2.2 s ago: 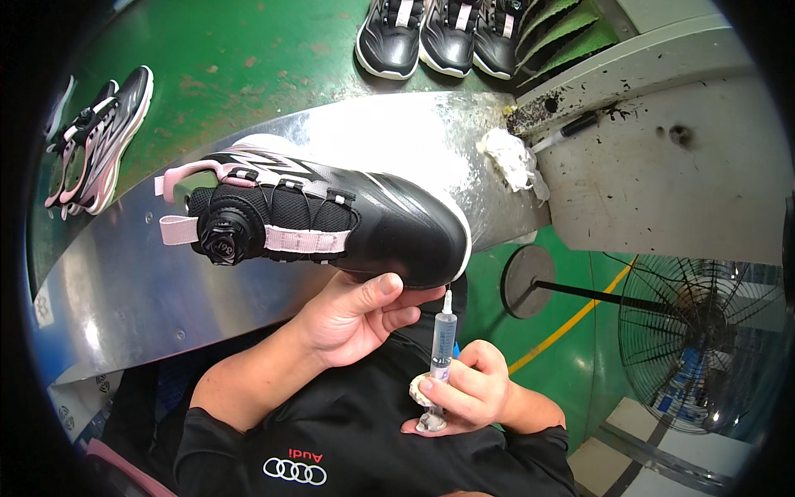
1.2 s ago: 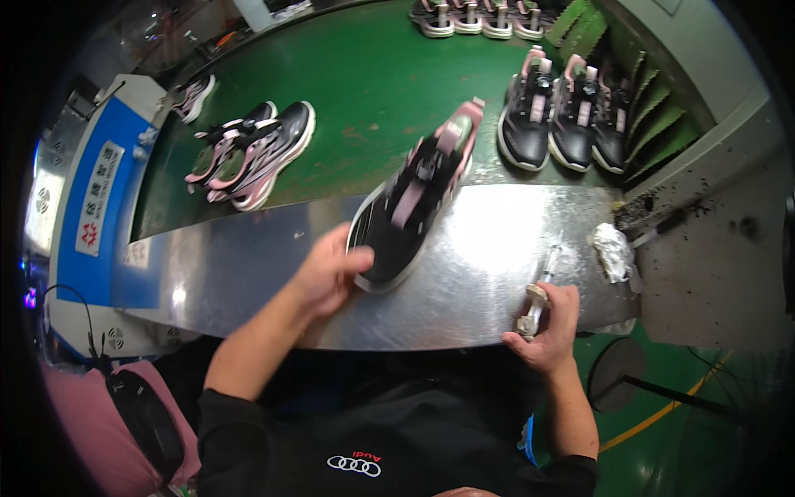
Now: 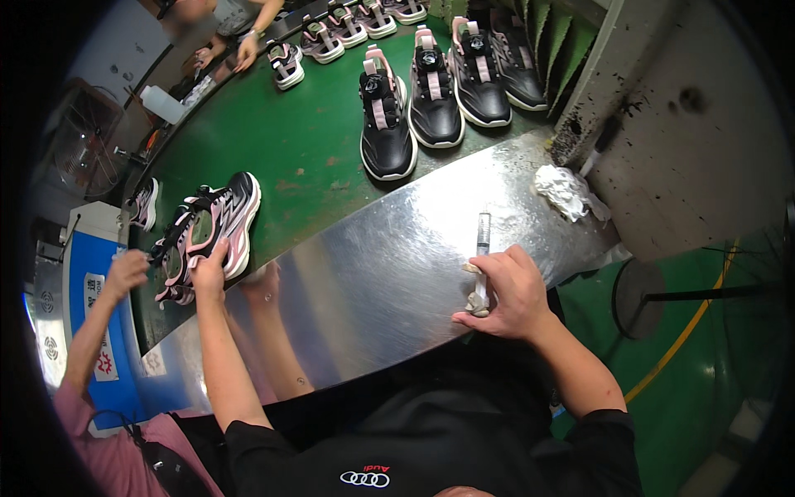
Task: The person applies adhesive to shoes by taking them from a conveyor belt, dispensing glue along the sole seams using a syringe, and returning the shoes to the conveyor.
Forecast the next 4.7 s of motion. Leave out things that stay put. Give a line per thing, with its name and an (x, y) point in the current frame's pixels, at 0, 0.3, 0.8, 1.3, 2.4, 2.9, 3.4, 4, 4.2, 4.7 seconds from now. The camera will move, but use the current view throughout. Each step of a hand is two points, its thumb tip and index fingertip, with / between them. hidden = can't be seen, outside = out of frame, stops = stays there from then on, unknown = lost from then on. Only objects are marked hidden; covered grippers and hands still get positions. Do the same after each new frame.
clear glue syringe: (481, 263) (497, 271) (524, 296) (476, 300) (335, 356) (376, 345) (396, 330) (436, 363) (447, 374) (455, 373)
black and pink sneaker: (226, 230) (268, 280) (326, 296) (325, 309) (332, 345) (323, 332) (317, 320) (324, 310) (326, 311) (325, 317)
left hand: (224, 244)/(205, 227) (272, 329)/(231, 290) (270, 245)/(278, 255) (275, 290)/(269, 237) (310, 361)/(281, 286) (292, 341)/(274, 270) (262, 307)/(273, 248) (243, 272)/(279, 244) (241, 266)/(275, 243) (246, 259)/(275, 241)
right hand: (458, 313)/(475, 263) (475, 324)/(493, 269) (505, 336)/(520, 267) (543, 409)/(490, 279) outside/(330, 371) (502, 474)/(372, 355) (503, 430)/(401, 334) (521, 443)/(438, 371) (526, 448)/(448, 381) (526, 441)/(460, 378)

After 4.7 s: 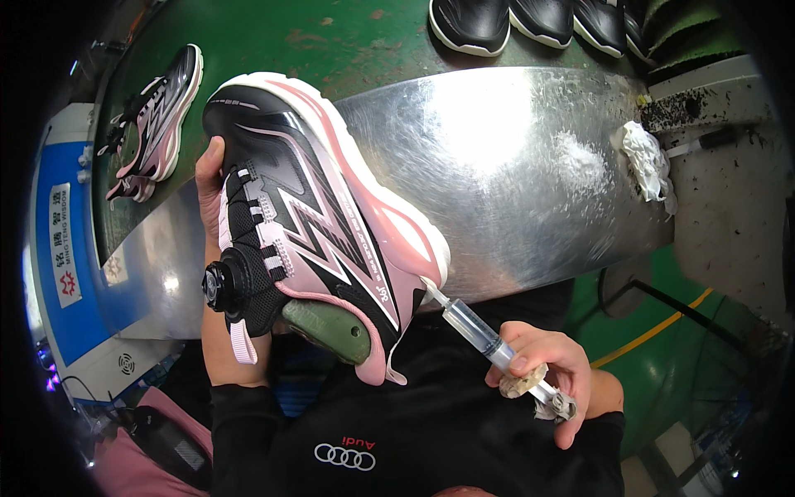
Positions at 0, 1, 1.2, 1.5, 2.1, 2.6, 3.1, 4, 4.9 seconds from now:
clear glue syringe: (497, 352) (459, 334) (459, 338) (462, 343) (481, 415) (558, 454) (565, 427) (540, 396) (563, 282)
black and pink sneaker: (317, 230) (285, 263) (297, 279) (324, 282) (342, 271) (393, 272) (425, 271) (427, 240) (284, 235)
left hand: (210, 138)/(259, 111) (206, 298)/(211, 273) (227, 335)/(233, 293) (276, 380)/(287, 323) (345, 393)/(368, 323) (441, 368)/(474, 346) (487, 330)/(518, 306) (498, 320)/(534, 287) (168, 204)/(188, 186)
right hand: (559, 452)/(507, 365) (487, 430)/(459, 339) (482, 433)/(458, 345) (481, 445)/(462, 355) outside/(476, 428) outside/(550, 486) outside/(549, 465) (487, 448)/(517, 427) (518, 371)/(563, 276)

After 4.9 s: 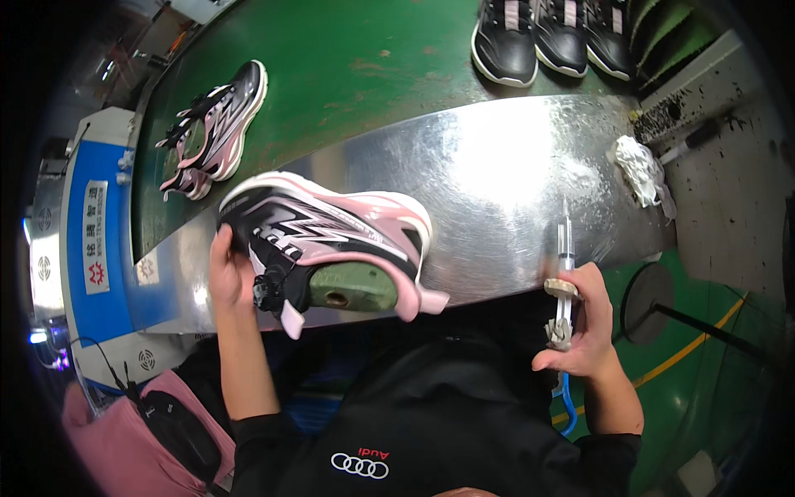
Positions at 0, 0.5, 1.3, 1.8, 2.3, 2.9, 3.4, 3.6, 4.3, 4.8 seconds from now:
clear glue syringe: (564, 276) (597, 244) (565, 309) (525, 319) (519, 327) (591, 330) (591, 229) (575, 216) (559, 212) (565, 214)
black and pink sneaker: (325, 248) (338, 239) (362, 243) (363, 247) (362, 252) (363, 247) (366, 249) (393, 280) (460, 26) (458, 29)
left hand: (224, 214)/(242, 201) (250, 170)/(274, 160) (268, 176)/(292, 166) (264, 178)/(287, 164) (260, 183)/(280, 169) (267, 180)/(291, 167) (263, 249)/(272, 228) (306, 346)/(331, 301) (431, 70)/(431, 86) (215, 184)/(203, 180)
right hand: (529, 360)/(564, 271) (561, 316)/(599, 232) (632, 418)/(581, 316) (633, 387)/(537, 320) (607, 410)/(528, 331) (650, 425)/(619, 343) (552, 294)/(589, 220) (533, 277)/(573, 211) (519, 274)/(558, 209) (523, 281)/(561, 216)

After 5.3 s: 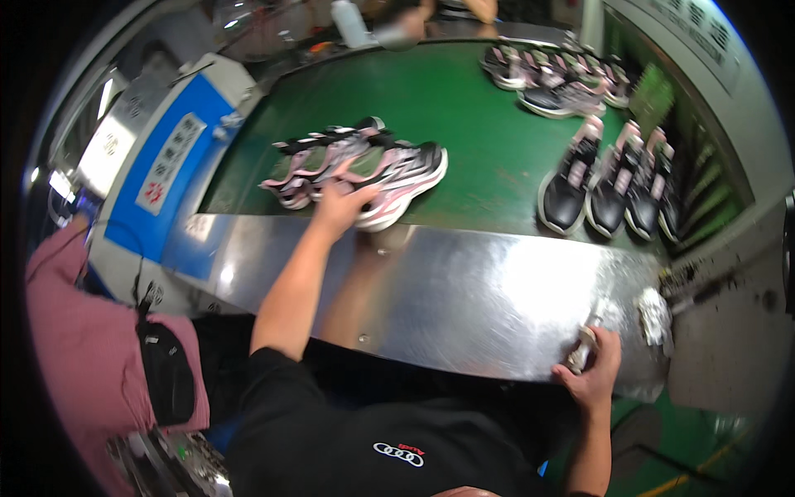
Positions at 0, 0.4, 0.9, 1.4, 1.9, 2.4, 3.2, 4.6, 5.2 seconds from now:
clear glue syringe: (589, 335) (592, 340) (590, 368) (586, 352) (531, 339) (513, 331) (526, 340) (511, 398) (512, 414)
black and pink sneaker: (391, 184) (436, 272) (433, 273) (449, 297) (435, 317) (426, 315) (428, 300) stops
left hand: (377, 192)/(365, 164) (380, 332)/(371, 269) (417, 203)/(410, 215) (430, 253)/(443, 213) (423, 321)/(440, 250) (421, 329)/(437, 258) (404, 288)/(425, 227) (386, 224)/(423, 219) (386, 218)/(421, 218)
right hand: (550, 367)/(590, 331) (553, 374)/(595, 334) (570, 404)/(599, 351) (616, 454)/(595, 337) (658, 425)/(547, 333) (633, 426)/(526, 326) (607, 441)/(536, 340) (551, 483)/(515, 402) (542, 495)/(516, 420)

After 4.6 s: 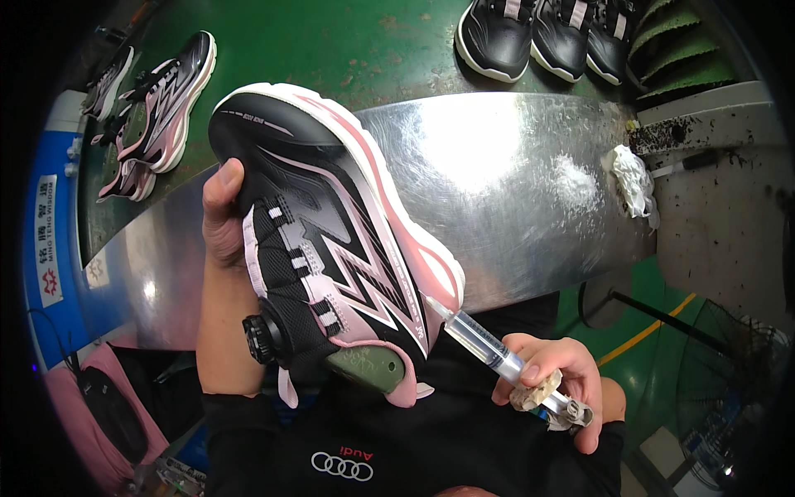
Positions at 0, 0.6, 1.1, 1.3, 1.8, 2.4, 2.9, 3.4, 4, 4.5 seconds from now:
clear glue syringe: (506, 363) (509, 370) (501, 373) (494, 367) (474, 351) (454, 361) (453, 376) (496, 427) (568, 450) (556, 429)
black and pink sneaker: (333, 242) (332, 245) (321, 250) (306, 261) (284, 271) (290, 299) (331, 298) (355, 293) (410, 284) (423, 273)
left hand: (219, 165)/(278, 125) (217, 156)/(272, 126) (220, 149)/(267, 128) (203, 168)/(249, 151) (180, 247)/(204, 224) (210, 351)/(218, 313) (295, 404)/(299, 337) (362, 411)/(396, 342) (463, 359)/(487, 339) (489, 340)/(512, 310)
right hand: (586, 459)/(516, 375) (575, 460)/(519, 384) (553, 460)/(514, 387) (542, 455)/(505, 382) (500, 440)/(485, 365) (477, 449)/(461, 377) (471, 468)/(460, 393) outside/(495, 446) outside/(565, 477) outside/(541, 464)

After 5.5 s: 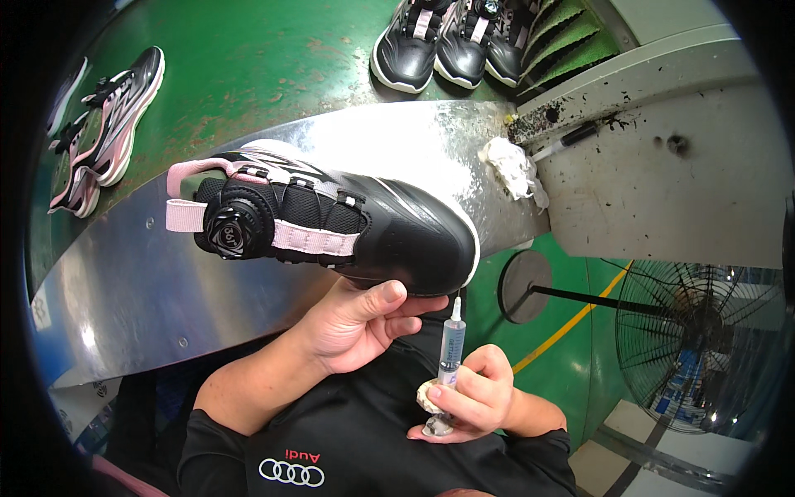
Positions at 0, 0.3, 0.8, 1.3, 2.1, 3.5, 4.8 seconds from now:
clear glue syringe: (448, 364) (453, 375) (441, 228) (423, 228) (403, 224) (460, 285) (253, 363)
black and pink sneaker: (325, 224) (307, 225) (255, 288) (337, 33) stops
black and pink sneaker: (123, 118) (123, 118) (123, 118) (123, 118) (112, 135) (193, 270) (195, 313)
left hand: (392, 284)/(420, 258) (385, 289)/(412, 262) (244, 396)/(248, 317) (282, 113)/(292, 115) (94, 156)/(72, 138) (125, 236)/(146, 147) (168, 337)/(134, 225)
right hand: (417, 422)/(427, 390) (418, 437)/(440, 404) (406, 295)/(439, 226) (383, 277)/(418, 221) (364, 286)/(402, 222) (552, 402)/(461, 257) outside/(253, 406)

